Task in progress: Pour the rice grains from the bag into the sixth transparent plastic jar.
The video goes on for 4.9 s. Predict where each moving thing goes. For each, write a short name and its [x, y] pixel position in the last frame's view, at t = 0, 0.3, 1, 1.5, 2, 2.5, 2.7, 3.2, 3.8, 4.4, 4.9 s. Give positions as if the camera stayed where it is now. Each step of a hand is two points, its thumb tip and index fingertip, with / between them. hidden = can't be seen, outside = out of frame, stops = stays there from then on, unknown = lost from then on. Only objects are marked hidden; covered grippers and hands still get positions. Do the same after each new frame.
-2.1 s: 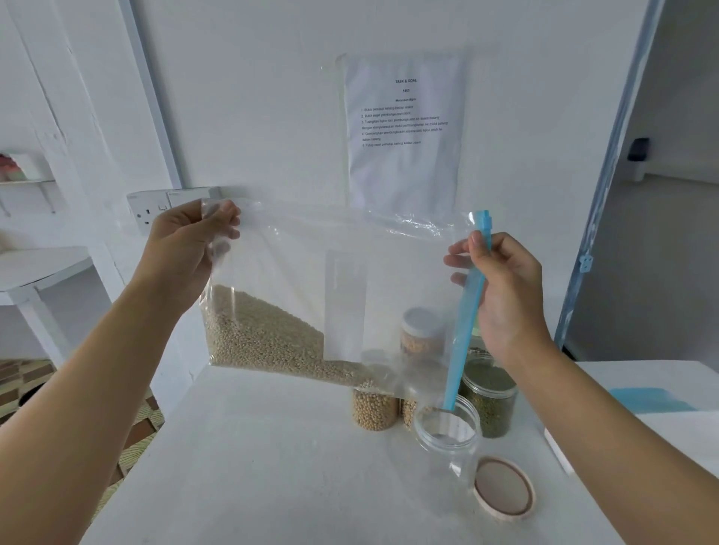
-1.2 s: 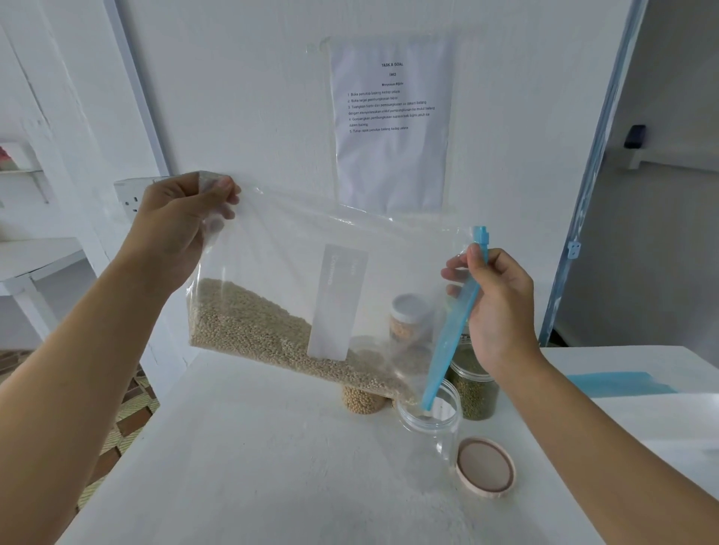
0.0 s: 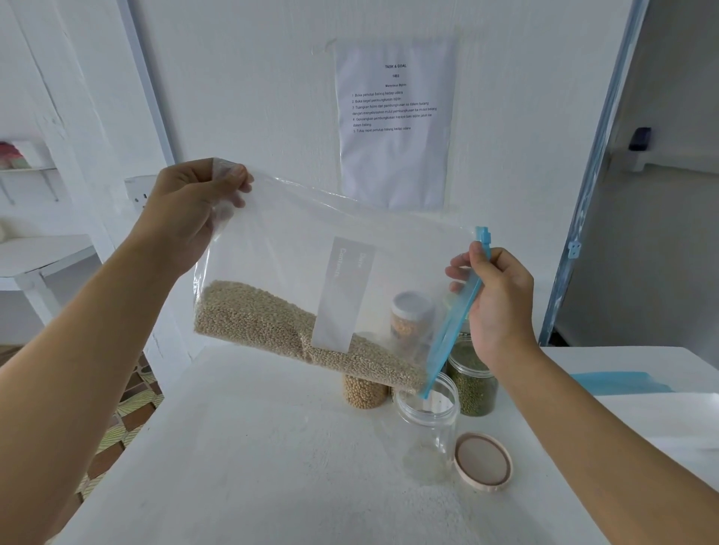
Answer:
left hand: [245, 177]/[245, 189] [247, 177]/[245, 190] [251, 178]/[255, 187] [257, 176]/[258, 184] [257, 174]/[259, 181] [258, 169]/[257, 181] [256, 167]/[253, 177] [255, 173]/[257, 178] stops
right hand: [472, 247]/[464, 261] [473, 248]/[465, 262] [475, 247]/[469, 262] [482, 245]/[476, 260] [480, 247]/[472, 262] [479, 247]/[473, 262] [477, 248]/[471, 262] [476, 249]/[468, 264] [464, 248]/[460, 267] [460, 248]/[458, 266] [451, 249]/[452, 267]

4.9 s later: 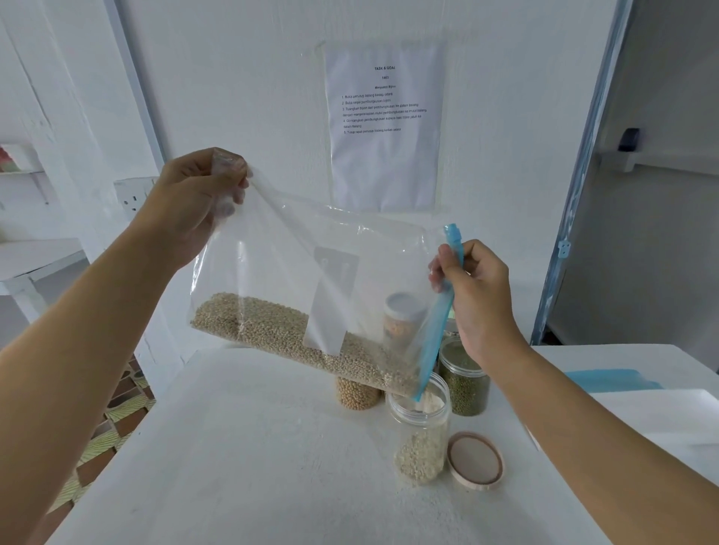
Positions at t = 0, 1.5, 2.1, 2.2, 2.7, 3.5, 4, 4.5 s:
left hand: [245, 177]/[247, 181] [256, 167]/[259, 174] [259, 167]/[260, 174] [259, 169]/[260, 173] [264, 165]/[266, 174] [269, 161]/[273, 170] [266, 161]/[266, 168] [270, 158]/[269, 165]
right hand: [440, 249]/[441, 267] [427, 251]/[432, 266] [427, 251]/[433, 266] [434, 247]/[438, 264] [426, 251]/[432, 266] stops

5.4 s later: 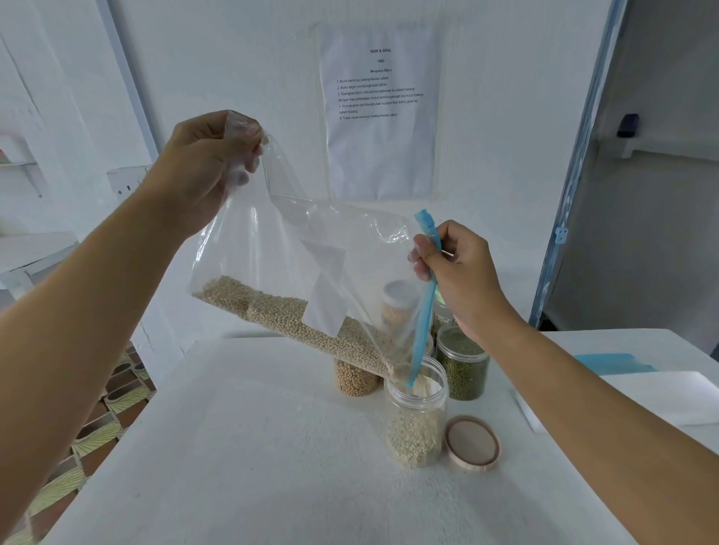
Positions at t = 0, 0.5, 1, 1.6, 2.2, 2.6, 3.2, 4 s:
left hand: [260, 140]/[259, 145] [259, 136]/[261, 145] [262, 134]/[261, 141] [262, 136]/[266, 142] [268, 135]/[269, 143] [276, 145]/[283, 153] [263, 150]/[275, 153] [258, 144]/[270, 154]
right hand: [419, 239]/[421, 253] [422, 242]/[424, 257] [423, 240]/[428, 256] [426, 237]/[430, 252] [444, 243]/[447, 259] stops

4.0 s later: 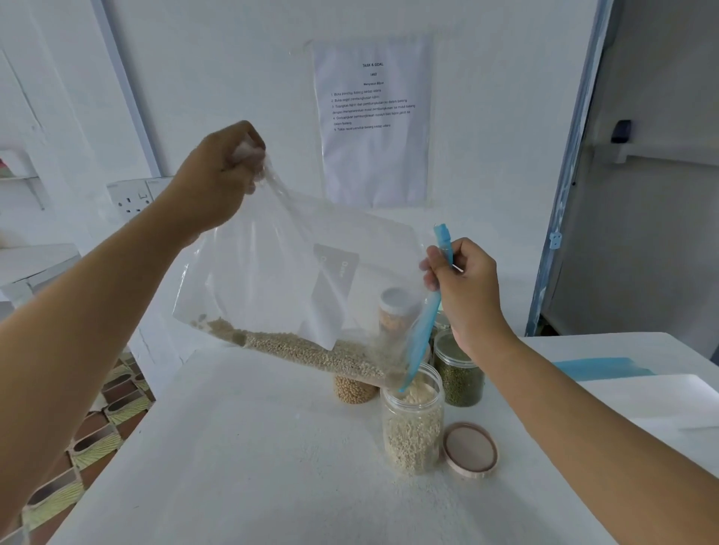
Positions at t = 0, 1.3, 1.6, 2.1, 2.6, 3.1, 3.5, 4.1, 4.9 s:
clear plastic bag with blue zipper: [320, 282] [321, 287] [323, 279] [325, 271] [326, 275] [324, 276] [329, 273] [329, 270] [335, 272]
left hand: [253, 157]/[263, 166] [261, 164]/[279, 168] [262, 148]/[276, 150] [268, 124]/[272, 140] [274, 125]/[280, 140] [263, 131]/[268, 142] [267, 130]/[270, 141] [277, 115]/[282, 126] [287, 120]/[289, 134]
right hand: [435, 248]/[438, 264] [433, 251]/[436, 267] [442, 250]/[444, 266] [447, 243]/[449, 260] [444, 248]/[446, 265] [443, 244]/[447, 261] [451, 244]/[454, 261] [448, 244]/[448, 260] [451, 249]/[453, 266]

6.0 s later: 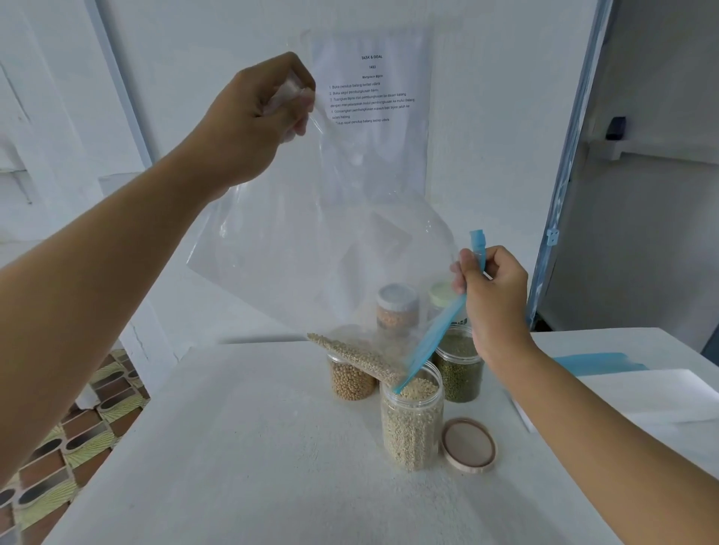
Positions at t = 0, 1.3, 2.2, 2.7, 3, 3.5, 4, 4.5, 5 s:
clear plastic bag with blue zipper: [344, 261] [343, 255] [345, 256] [354, 255] [358, 255] [350, 269] [354, 260] [397, 233] [409, 229]
left hand: [305, 97]/[307, 112] [308, 90]/[310, 107] [310, 94]/[310, 110] [315, 94]/[315, 110] [321, 98]/[319, 113] [307, 226]/[295, 144] [272, 195]/[268, 198] [366, 132]/[342, 148] [385, 129]/[358, 144]
right hand: [468, 250]/[466, 264] [464, 241]/[468, 258] [464, 246]/[467, 263] [473, 245]/[475, 262] [478, 247]/[481, 266] [479, 259]/[478, 277] [484, 262]/[477, 279] [511, 281]/[502, 293] [516, 279]/[509, 293]

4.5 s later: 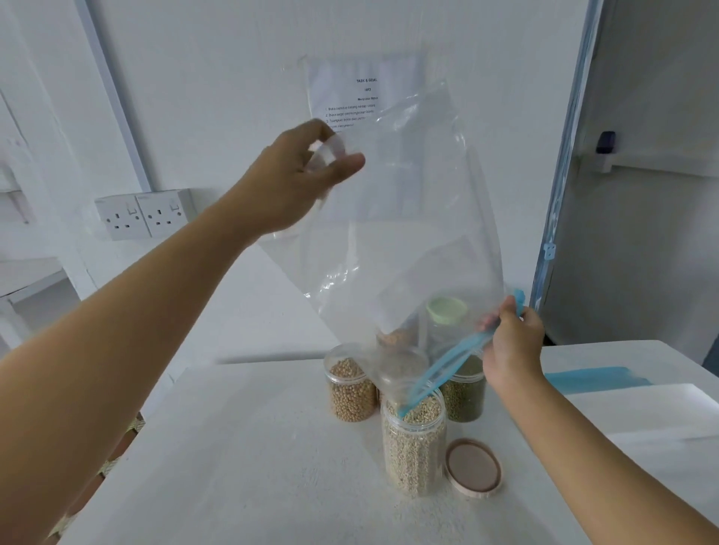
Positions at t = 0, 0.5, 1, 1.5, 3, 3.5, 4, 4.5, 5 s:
clear plastic bag with blue zipper: [395, 253] [407, 249] [397, 241] [386, 250] [333, 327] [338, 346] [368, 331] [385, 340] [407, 348]
left hand: [363, 156]/[339, 171] [382, 154]/[355, 168] [369, 151]/[338, 144] [330, 170]/[311, 189] [228, 306]/[221, 330] [236, 381]/[231, 415] [289, 285]/[282, 300] [361, 218]/[350, 235] [373, 219]/[366, 237]
right hand: [510, 298]/[502, 311] [515, 296]/[509, 311] [512, 289]/[505, 304] [507, 282]/[500, 297] [420, 282]/[425, 271] [388, 254]/[385, 255] [363, 231]/[367, 239] [380, 263]/[381, 225] [475, 300]/[469, 290]

